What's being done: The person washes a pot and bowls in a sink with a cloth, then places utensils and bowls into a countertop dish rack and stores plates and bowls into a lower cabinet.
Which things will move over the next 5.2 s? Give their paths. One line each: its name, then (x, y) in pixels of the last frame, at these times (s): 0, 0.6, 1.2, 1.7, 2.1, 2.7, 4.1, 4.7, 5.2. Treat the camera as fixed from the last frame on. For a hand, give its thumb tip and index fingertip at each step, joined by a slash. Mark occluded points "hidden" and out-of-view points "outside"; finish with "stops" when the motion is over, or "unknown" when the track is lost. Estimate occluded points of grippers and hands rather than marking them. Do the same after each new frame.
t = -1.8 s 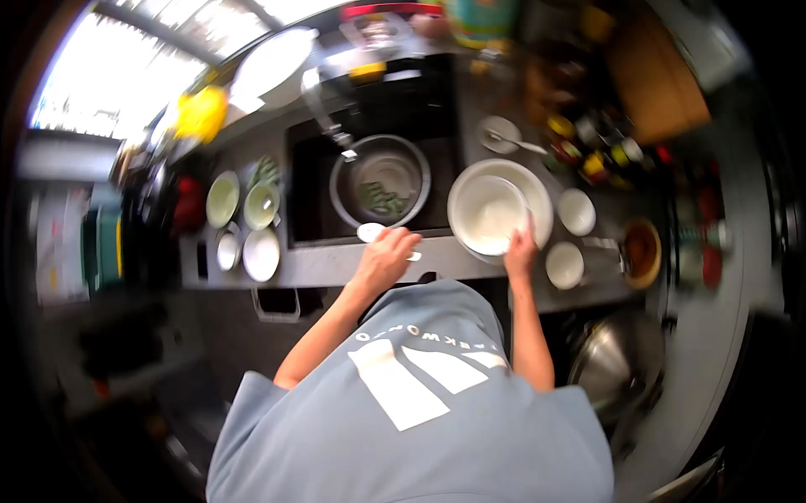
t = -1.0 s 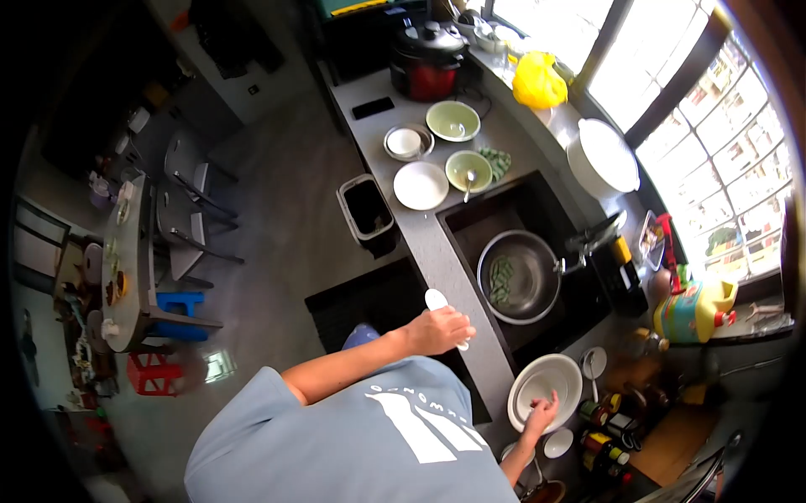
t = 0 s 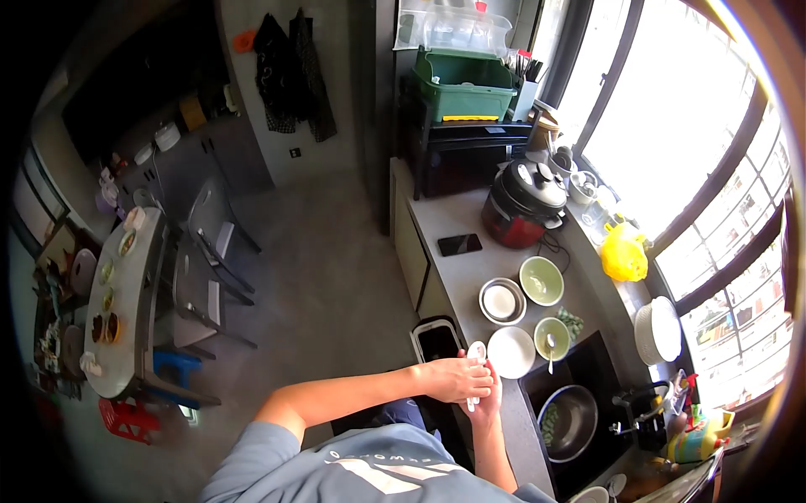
white ceramic soup spoons: (476, 367) (462, 272) (467, 107) (468, 78) (449, 88) (431, 82) (428, 72) stops
left hand: (470, 400)/(477, 392) (413, 276)/(424, 255) (368, 157)/(376, 151) (420, 89)/(428, 83) (424, 88)/(431, 83) (428, 87)/(433, 81) (433, 77)/(424, 73) (442, 80)/(432, 78) (437, 78)/(433, 76)
right hand: (489, 362)/(471, 352) (470, 248)/(469, 243) (452, 87)/(454, 92) (452, 63)/(456, 77) (440, 76)/(443, 83) (427, 71)/(422, 73) (430, 72)/(427, 75) (431, 69)/(428, 75) (437, 70)/(429, 72)

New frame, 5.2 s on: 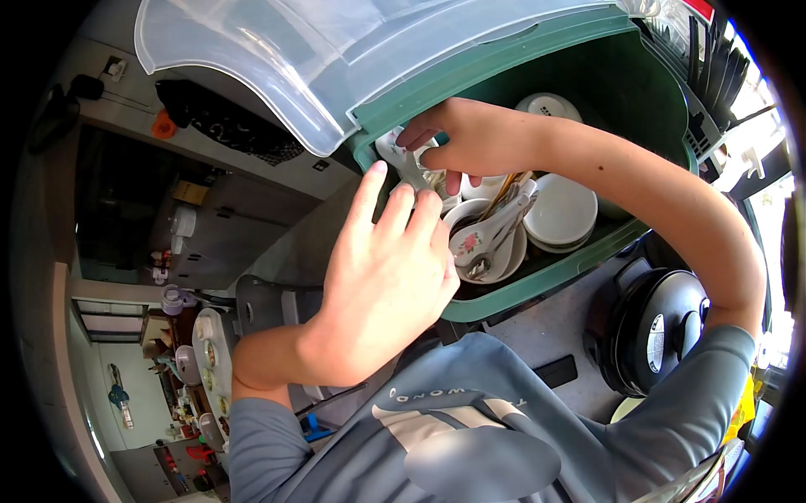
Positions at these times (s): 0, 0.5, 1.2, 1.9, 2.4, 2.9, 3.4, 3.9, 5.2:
white ceramic soup spoons: (408, 161) (413, 177) (417, 165) (407, 155) (422, 189) (422, 189) (422, 189) hidden hidden
left hand: (443, 252)/(425, 235) (442, 257)/(422, 234) (429, 258)/(418, 231) (429, 226)/(395, 217) (420, 289)/(443, 247) (458, 404)/(498, 404) (468, 442)/(480, 448) outside outside
right hand: (437, 156)/(414, 147) (431, 169)/(412, 171) (442, 180)/(422, 176) (410, 173)/(393, 159) (459, 179)/(425, 159) (632, 359)/(631, 328) (473, 479)/(482, 474) outside outside

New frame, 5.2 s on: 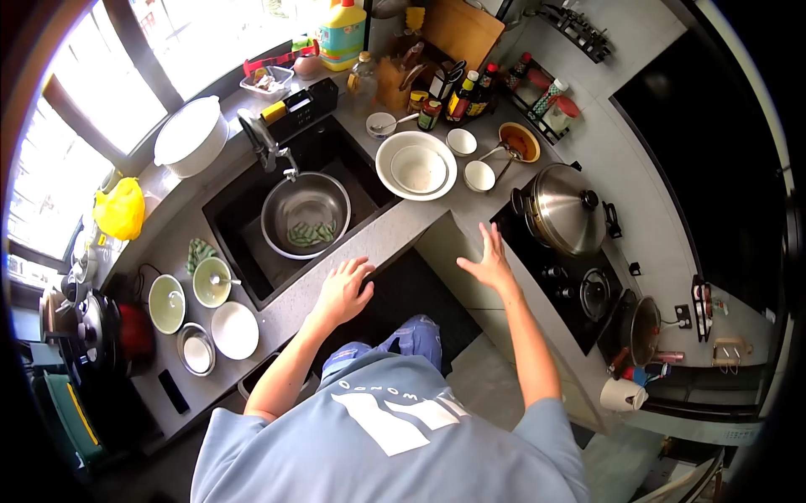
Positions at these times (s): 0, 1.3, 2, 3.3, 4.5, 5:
white floral rice bowl with dark rim: (479, 176) (424, 138) (327, 197) (365, 194) (270, 318) (237, 405)
white floral rice bowl with dark rim: (461, 142) (461, 142) (461, 142) (459, 139) (312, 222) (234, 288)
left hand: (370, 286)/(370, 270) (414, 170)/(407, 163) (347, 203)/(306, 194) (360, 202)/(357, 205) (270, 327)/(269, 317) (238, 422)/(241, 405)
right hand: (459, 262)/(484, 223) (426, 156)/(409, 126) (327, 190)/(332, 195) (460, 153)/(451, 125) (311, 195)/(312, 221) (233, 263)/(234, 281)

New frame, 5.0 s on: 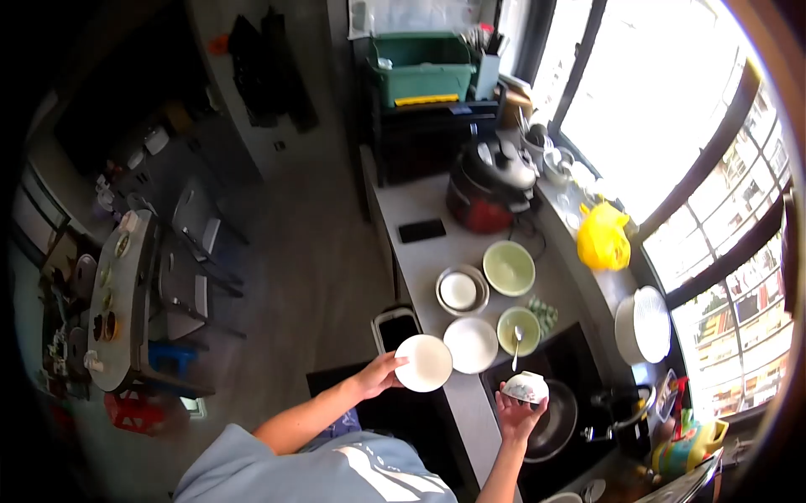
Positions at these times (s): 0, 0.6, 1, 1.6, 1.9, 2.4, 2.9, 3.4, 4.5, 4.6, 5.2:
white floral rice bowl with dark rim: (423, 362) (312, 250) (324, 191) (363, 116) (369, 103) (383, 92) (390, 90) (387, 89) (396, 86) (398, 85) (393, 51)
white floral rice bowl with dark rim: (525, 389) (399, 204) (441, 75) (440, 44) (430, 54) (436, 53) (439, 58) (440, 64) (443, 74) stops
left hand: (406, 357)/(417, 356) (298, 241)/(315, 250) (311, 183)/(325, 192) (350, 107)/(365, 118) (359, 99)/(373, 110) (375, 91)/(390, 105) (382, 90)/(397, 103) (381, 88)/(395, 102) (388, 82)/(402, 96) (390, 82)/(404, 96) (379, 58)/(405, 74)
right hand: (547, 397)/(527, 380) (431, 210)/(408, 200) (462, 72)/(448, 79) (450, 38)/(450, 50) (426, 48)/(450, 55) (428, 57)/(454, 50) (434, 65)/(454, 52) (437, 75)/(453, 57) (385, 86)/(390, 66) (387, 92)/(386, 71) (390, 62)/(385, 40)

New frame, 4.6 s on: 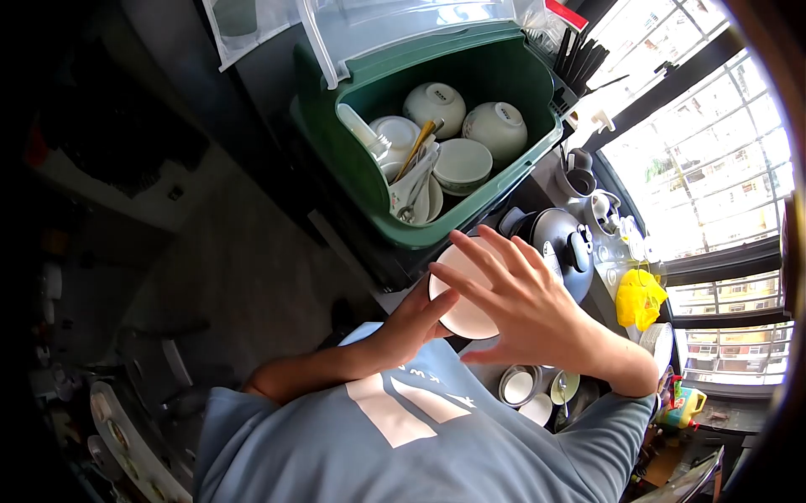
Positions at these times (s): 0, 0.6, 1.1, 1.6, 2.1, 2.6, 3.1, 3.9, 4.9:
white floral rice bowl with dark rim: (474, 288) (494, 247) (483, 134) (474, 146) (464, 116) (457, 81) (432, 105) (419, 94) (419, 94)
left hand: (456, 289)/(463, 265) (426, 254)/(477, 238) (359, 171)/(498, 138) (457, 146)/(429, 111) (481, 155)/(425, 93) (439, 320)/(463, 249) (399, 320)/(425, 259) (436, 362)/(470, 357) (541, 413)/(540, 408)
right hand: (475, 350)/(445, 270) (494, 303)/(454, 197) (480, 218)/(515, 50) (465, 210)/(503, 91) (470, 163)/(484, 78) (457, 112)/(472, 52) (432, 123)/(444, 78) (592, 320)/(604, 307) (513, 392)/(540, 373)

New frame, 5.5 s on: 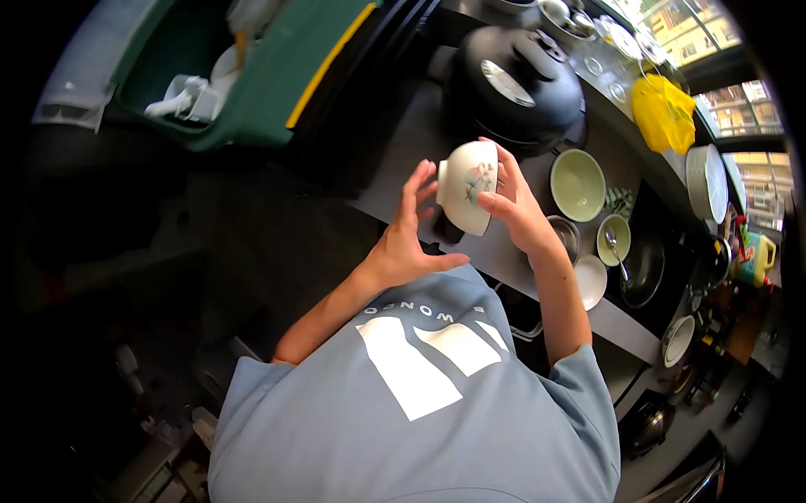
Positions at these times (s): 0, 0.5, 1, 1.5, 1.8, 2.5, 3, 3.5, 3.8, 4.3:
white floral rice bowl: (469, 186) (188, 133) (115, 70) (176, 11) outside (219, 2) (241, 9) stops
left hand: (465, 261)/(426, 167) (228, 199)/(121, 122) (141, 93)/(78, 62) (181, 30)/outside (205, 18)/outside (181, 182)/(168, 134) (182, 191)/(169, 150) (225, 234)/(204, 183) (338, 282)/(363, 251) (514, 264)/(524, 248)
right hand: (479, 199)/(483, 144) (168, 129)/(238, 78) (125, 90)/outside (196, 51)/outside (202, 34)/outside (248, 9)/outside (238, 29)/outside (220, 6)/outside (617, 143)/(623, 115) (578, 327)/(589, 325)

